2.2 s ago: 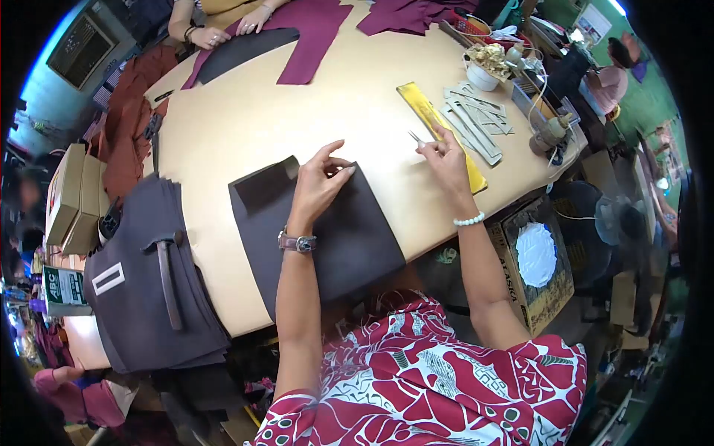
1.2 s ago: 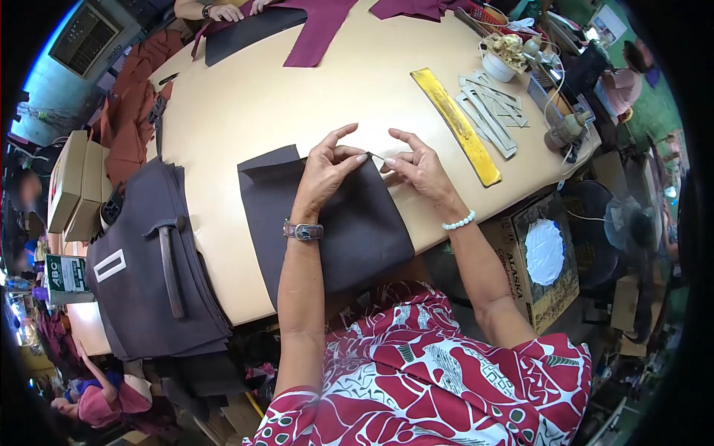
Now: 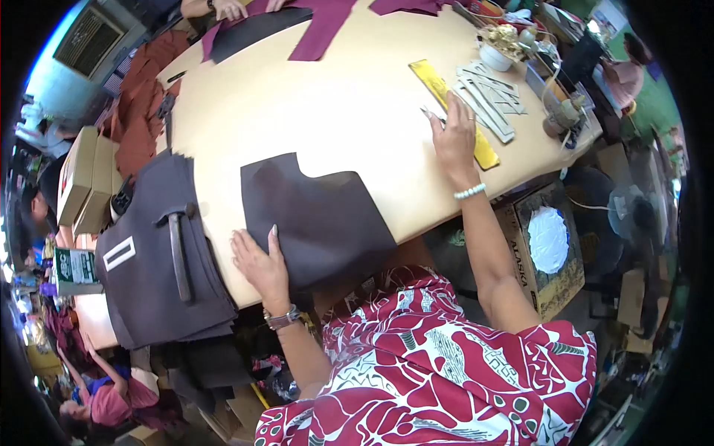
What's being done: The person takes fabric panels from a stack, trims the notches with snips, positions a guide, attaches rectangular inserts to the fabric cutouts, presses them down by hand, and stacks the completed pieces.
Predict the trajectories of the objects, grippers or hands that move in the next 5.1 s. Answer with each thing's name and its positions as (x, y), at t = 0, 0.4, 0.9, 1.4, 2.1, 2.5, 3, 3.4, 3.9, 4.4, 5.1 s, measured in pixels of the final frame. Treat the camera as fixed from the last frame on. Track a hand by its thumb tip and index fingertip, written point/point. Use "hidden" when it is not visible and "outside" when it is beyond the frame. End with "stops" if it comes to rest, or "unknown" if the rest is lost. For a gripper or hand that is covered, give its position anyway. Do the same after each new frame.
dark brown fabric panel: (316, 223) (346, 209) (333, 229) (333, 233) (345, 210) stops
black thread snips: (431, 116) (443, 129) (443, 129) (443, 129) (443, 129) (444, 125) (422, 101) (413, 105) stops
yellow guide strip: (451, 107) (451, 107) (451, 107) (451, 107) (451, 107) (451, 107) (451, 107) (454, 107) (455, 80) (334, 192) (334, 176)
left hand: (270, 232)/(241, 230) (294, 226)/(274, 216) (262, 247)/(229, 222) (219, 230)/(199, 199) (339, 241)/(305, 211) (351, 236)/(314, 205) (361, 225)/(325, 193) (365, 224)/(326, 193) (318, 221)/(276, 199) (280, 234)/(247, 216) (281, 232)/(271, 213)
right hand: (433, 111)/(452, 90) (307, 243)/(316, 223) (380, 192)/(371, 185) (445, 117)/(451, 87) (391, 226)/(391, 184) (451, 131)/(451, 118) (428, 104)/(427, 95) (446, 105)/(459, 96) (475, 92)/(479, 74) (389, 135)/(386, 115) (418, 157)/(413, 145)

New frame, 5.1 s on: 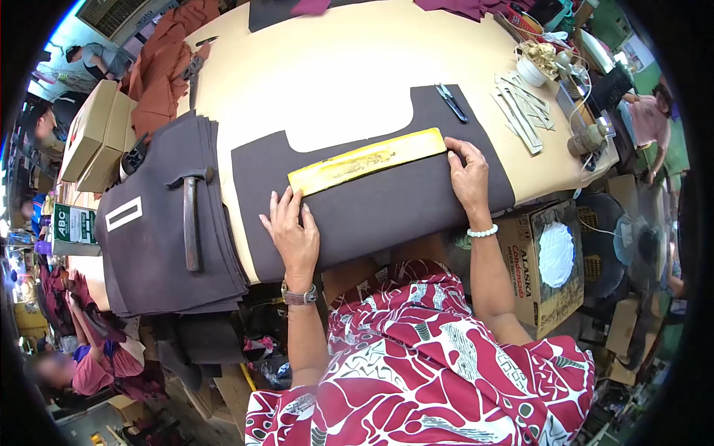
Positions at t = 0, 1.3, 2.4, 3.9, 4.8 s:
right hand: (453, 154)/(449, 141) (456, 156)/(451, 137) (448, 156)/(445, 142) (447, 157)/(443, 146) (436, 154)/(438, 147)

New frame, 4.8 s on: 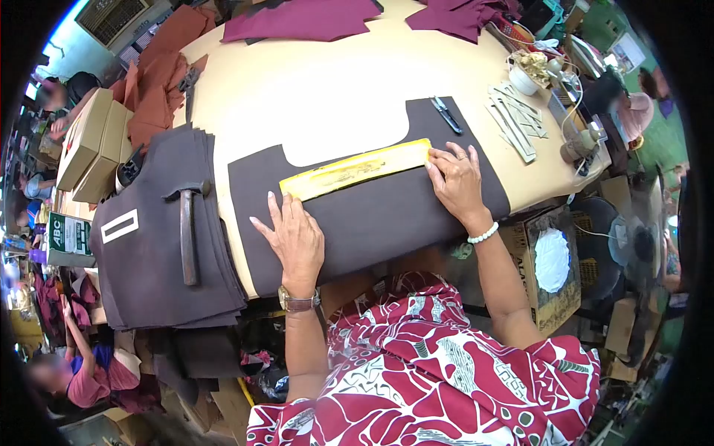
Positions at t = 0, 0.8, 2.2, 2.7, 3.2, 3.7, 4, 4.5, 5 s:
left hand: (304, 216)/(299, 192) (309, 208)/(312, 186) (316, 207)/(308, 189) (317, 206)/(309, 189) (318, 206)/(310, 189) (329, 233)/(331, 207) (312, 237)/(329, 205) (305, 241)/(313, 216) (293, 222)/(263, 206)
right hand: (429, 166)/(431, 159) (534, 150)/(536, 144) (405, 176)/(415, 153) (415, 181)/(426, 157) (412, 178)/(423, 165) (314, 243)/(325, 202) (337, 248)/(358, 186) (404, 198)/(428, 165) (390, 173)/(392, 146)

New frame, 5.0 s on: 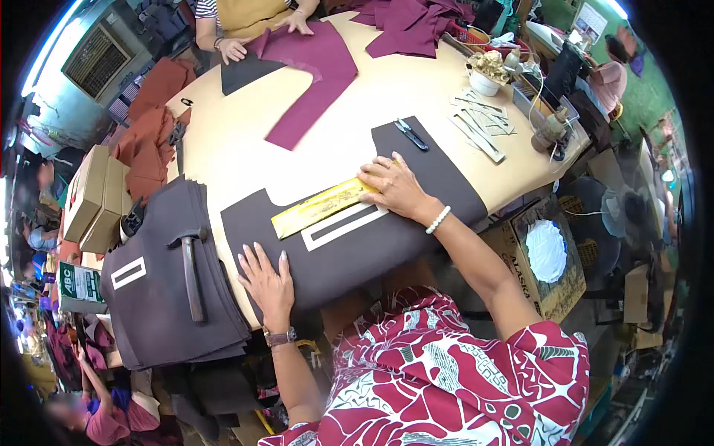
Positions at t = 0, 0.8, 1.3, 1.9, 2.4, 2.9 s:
dark brown fabric panel: (353, 242) (353, 242) (353, 242) (341, 245) (213, 285) (167, 293)
yellow guide strip: (331, 203) (346, 179) (421, 131) (448, 138) stops
white rectangular slotted insert: (345, 224) (345, 224) (345, 224) (338, 225) (175, 258) (127, 269)
right hand: (362, 199)/(361, 174) (404, 157)/(410, 138) (448, 156)/(460, 137) (433, 165)/(442, 163) (271, 158)/(256, 139) (183, 229)/(175, 201)

